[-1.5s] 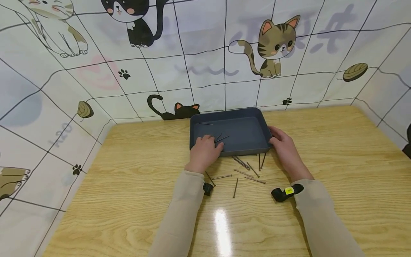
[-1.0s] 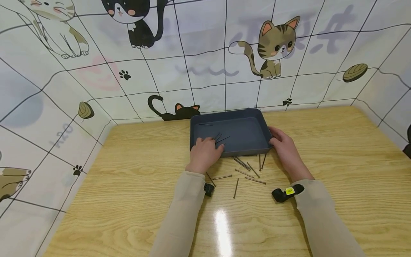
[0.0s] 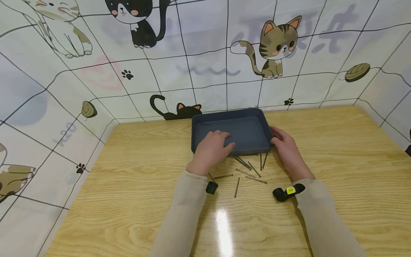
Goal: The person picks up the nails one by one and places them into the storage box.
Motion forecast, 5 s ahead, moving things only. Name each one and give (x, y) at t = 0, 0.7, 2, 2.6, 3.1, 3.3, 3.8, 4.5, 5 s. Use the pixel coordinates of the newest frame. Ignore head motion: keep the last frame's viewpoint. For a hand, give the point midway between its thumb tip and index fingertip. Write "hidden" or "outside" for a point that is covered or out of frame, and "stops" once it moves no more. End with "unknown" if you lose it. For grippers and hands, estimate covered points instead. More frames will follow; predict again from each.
metal nail: (245, 173) (245, 173) (246, 173) (243, 165) (236, 151) (234, 146) (225, 139) (216, 139) (215, 140)
left hand: (235, 142) (243, 166) (237, 170) (239, 164) (237, 149) (235, 143) (224, 134) (217, 138) (220, 143)

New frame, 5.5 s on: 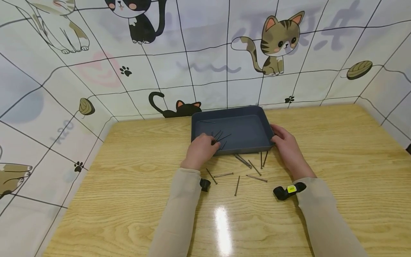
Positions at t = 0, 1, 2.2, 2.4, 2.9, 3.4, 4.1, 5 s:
left hand: (220, 143) (216, 138) (247, 154) (252, 158) (245, 161) (243, 162) (243, 166) (243, 165)

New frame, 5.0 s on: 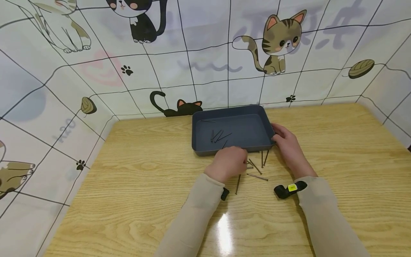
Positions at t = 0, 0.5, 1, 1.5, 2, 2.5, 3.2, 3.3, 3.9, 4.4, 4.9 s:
metal nail: (247, 161) (243, 152) (234, 141) (227, 135) (225, 134) (227, 137) (230, 135) (234, 136) hidden hidden hidden
left hand: (244, 165) (245, 154) (240, 142) (234, 137) (233, 139) (232, 139) (233, 142) (233, 142) (238, 139) (249, 149) (248, 167)

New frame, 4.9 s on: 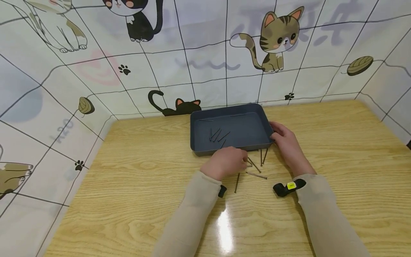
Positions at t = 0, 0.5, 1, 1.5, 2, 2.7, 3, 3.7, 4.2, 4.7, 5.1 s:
metal nail: (249, 166) hidden hidden hidden (252, 165) (236, 137) (229, 135) (225, 137) (219, 136) stops
left hand: (246, 166) (250, 168) (256, 171) (259, 171) (254, 167) (243, 139) (234, 135) (224, 135) (224, 140) (226, 146) (228, 142)

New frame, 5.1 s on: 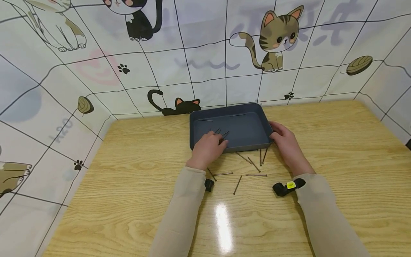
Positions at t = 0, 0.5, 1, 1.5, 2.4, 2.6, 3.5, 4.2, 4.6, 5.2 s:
metal nail: (256, 175) (256, 175) (256, 175) (256, 175) (265, 178) (264, 178) (251, 154) (217, 135) (217, 139) (217, 140)
left hand: (228, 142) (233, 136) (250, 156) (263, 173) (263, 171) (262, 172) (254, 155) (220, 133) (220, 139) (216, 149)

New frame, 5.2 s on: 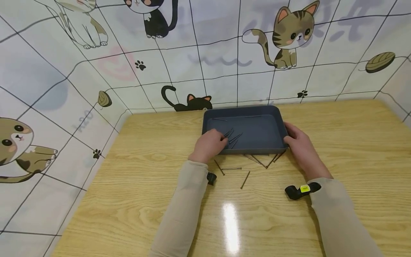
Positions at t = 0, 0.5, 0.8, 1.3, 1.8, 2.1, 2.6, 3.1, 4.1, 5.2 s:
metal nail: (259, 161) (259, 161) (259, 161) (259, 161) hidden hidden hidden hidden (274, 158) (219, 124)
left hand: (225, 144) (230, 143) (237, 137) (257, 147) (274, 166) (275, 167) (273, 166) (271, 167) (275, 165) (219, 125)

